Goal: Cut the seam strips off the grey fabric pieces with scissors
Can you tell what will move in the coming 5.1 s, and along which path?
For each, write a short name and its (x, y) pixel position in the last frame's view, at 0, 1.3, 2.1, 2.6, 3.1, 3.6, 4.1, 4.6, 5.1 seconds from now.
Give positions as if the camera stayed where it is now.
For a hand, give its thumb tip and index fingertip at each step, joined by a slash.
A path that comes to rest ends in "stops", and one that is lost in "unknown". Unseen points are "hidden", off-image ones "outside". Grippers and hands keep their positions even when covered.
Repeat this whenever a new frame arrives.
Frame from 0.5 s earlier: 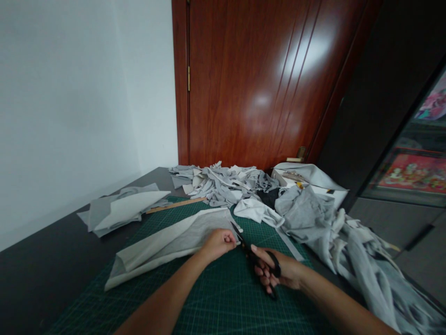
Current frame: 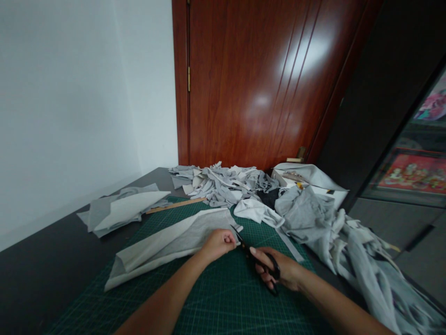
black scissors: (253, 258) (247, 248) (244, 242) (265, 270) (259, 268) (253, 258) (254, 258) (253, 255) (248, 246)
grey fabric piece: (176, 242) (176, 242) (176, 242) (177, 264) (176, 261) stops
left hand: (236, 247)/(235, 248) (237, 248)/(235, 248) (239, 249)/(236, 248) (233, 235)/(237, 237) (238, 243)/(230, 225) (241, 245)/(230, 223) (235, 238)/(230, 226) (227, 229)/(227, 219) (227, 229)/(227, 218)
right hand: (249, 246)/(253, 261) (242, 236)/(247, 252) (236, 233)/(243, 246) (262, 265)/(264, 277) (258, 256)/(261, 275) (247, 245)/(249, 260) (248, 248)/(252, 258) (249, 244)/(254, 258) (242, 235)/(248, 248)

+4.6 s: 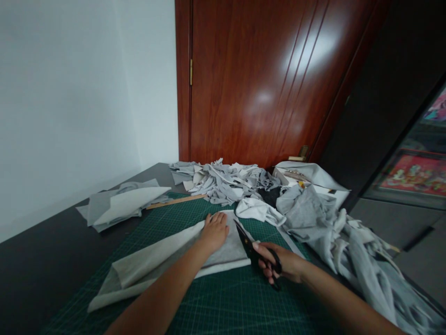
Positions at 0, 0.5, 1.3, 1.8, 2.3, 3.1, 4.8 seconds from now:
black scissors: (254, 254) (249, 244) (247, 240) (245, 235) (261, 239) (277, 254) (292, 298)
grey fabric piece: (176, 255) (177, 255) (177, 256) (176, 255) (175, 257) (190, 237) (210, 244)
left hand: (227, 227)/(228, 217) (228, 227)/(227, 216) (228, 227)/(227, 216) (228, 227)/(227, 216) (227, 226)/(222, 220) (236, 240)/(239, 226) (239, 242)/(241, 229)
right hand: (251, 243)/(255, 257) (243, 234)/(249, 246) (241, 233)/(248, 244) (238, 229)/(245, 239) (258, 228)/(260, 239) (279, 251)/(276, 257) (311, 318)/(288, 298)

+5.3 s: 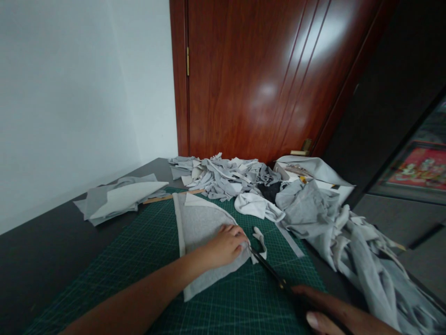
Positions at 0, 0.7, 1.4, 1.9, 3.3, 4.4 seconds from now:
black scissors: (293, 295) (296, 276) (298, 296) (295, 288) (283, 284) (279, 274)
grey fabric piece: (207, 240) (200, 232) stops
left hand: (240, 246)/(249, 245) (230, 239)/(245, 239) (243, 243)/(251, 238) (244, 243)/(251, 236) (240, 239)/(247, 229) (242, 244)/(246, 224)
right hand: (308, 315)/(289, 294) (297, 271)/(285, 269) (313, 296)/(290, 294) (306, 285)/(291, 288) (290, 285)/(275, 282) (281, 278)/(274, 274)

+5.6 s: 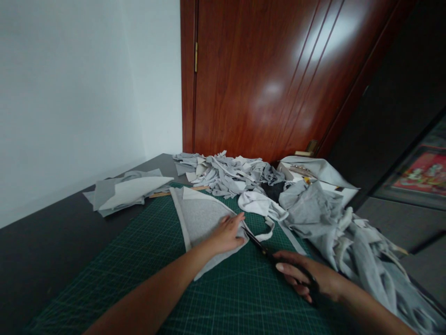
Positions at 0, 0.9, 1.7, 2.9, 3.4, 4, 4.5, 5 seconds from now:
black scissors: (275, 262) (267, 251) (261, 247) (268, 263) (257, 251) (259, 252) (251, 243) (261, 255)
grey fabric piece: (206, 227) (205, 227) (205, 227) (206, 246) (207, 245) (207, 244) (207, 245) (210, 258)
left hand: (243, 240)/(247, 214) (238, 234)/(242, 210) (238, 236)/(237, 204) (229, 230)/(232, 221) (234, 235)/(229, 214) (234, 235)/(228, 212) (234, 236)/(227, 211) (237, 245)/(229, 219)
right hand: (276, 264)/(270, 263) (266, 251)/(264, 258) (260, 242)/(264, 253) (270, 266)/(260, 265) (256, 254)/(260, 262) (259, 253)/(263, 263) (248, 242)/(254, 253) (262, 258)/(262, 263)

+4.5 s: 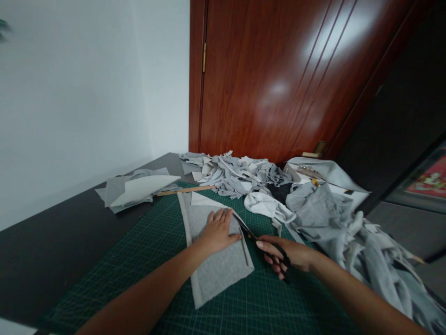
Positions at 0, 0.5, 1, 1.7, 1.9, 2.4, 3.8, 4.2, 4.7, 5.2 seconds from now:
black scissors: (259, 244) (269, 256) (280, 270) (263, 253) (263, 253) (261, 249) (280, 269) (272, 264) (263, 254) (266, 258)
grey fabric piece: (213, 244) (216, 257) (218, 265) (217, 261) (217, 261) (216, 261) (218, 276) stops
left hand: (240, 236)/(233, 211) (244, 245)/(235, 219) (229, 228)/(234, 225) (231, 230)/(231, 213) (231, 230)/(231, 213) (231, 230)/(230, 211) (234, 232)/(238, 227) (237, 235)/(237, 213) (236, 236)/(234, 209) (232, 239)/(230, 212)
right hand: (256, 242)/(262, 254) (271, 259)/(269, 264) (285, 276)/(272, 271) (262, 259)/(261, 263) (262, 260)/(259, 257) (260, 252)/(258, 255) (289, 275)/(275, 271) (273, 268)/(266, 268) (262, 260)/(258, 260) (268, 261)/(262, 260)

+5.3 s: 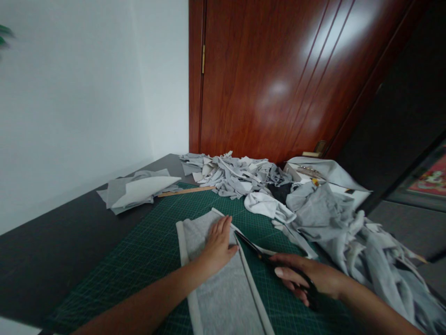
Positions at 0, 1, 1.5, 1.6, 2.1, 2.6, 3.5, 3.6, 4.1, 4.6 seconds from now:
black scissors: (272, 264) (260, 255) (263, 259) (262, 258) (252, 248) (256, 250) (249, 243) (250, 240) (273, 236) (273, 248)
grey fabric piece: (220, 281) (216, 281) (217, 282) (216, 282) (216, 282) (216, 281) (215, 282) (215, 282) (201, 237) (194, 217)
left hand: (233, 244)/(233, 217) (231, 239)/(229, 211) (232, 240)/(226, 208) (231, 240)/(226, 208) (231, 239)/(226, 208) (232, 240)/(225, 206) (231, 253)/(228, 224) (230, 272)/(232, 244) (218, 232)/(230, 233) (209, 226)/(218, 227)
right hand: (274, 269)/(265, 266) (259, 260)/(258, 265) (263, 264)/(260, 266) (262, 261)/(260, 266) (248, 251)/(252, 256) (255, 253)/(258, 261) (246, 244)/(250, 249) (247, 241)/(251, 249) (266, 232)/(274, 244) (273, 246)/(273, 257)

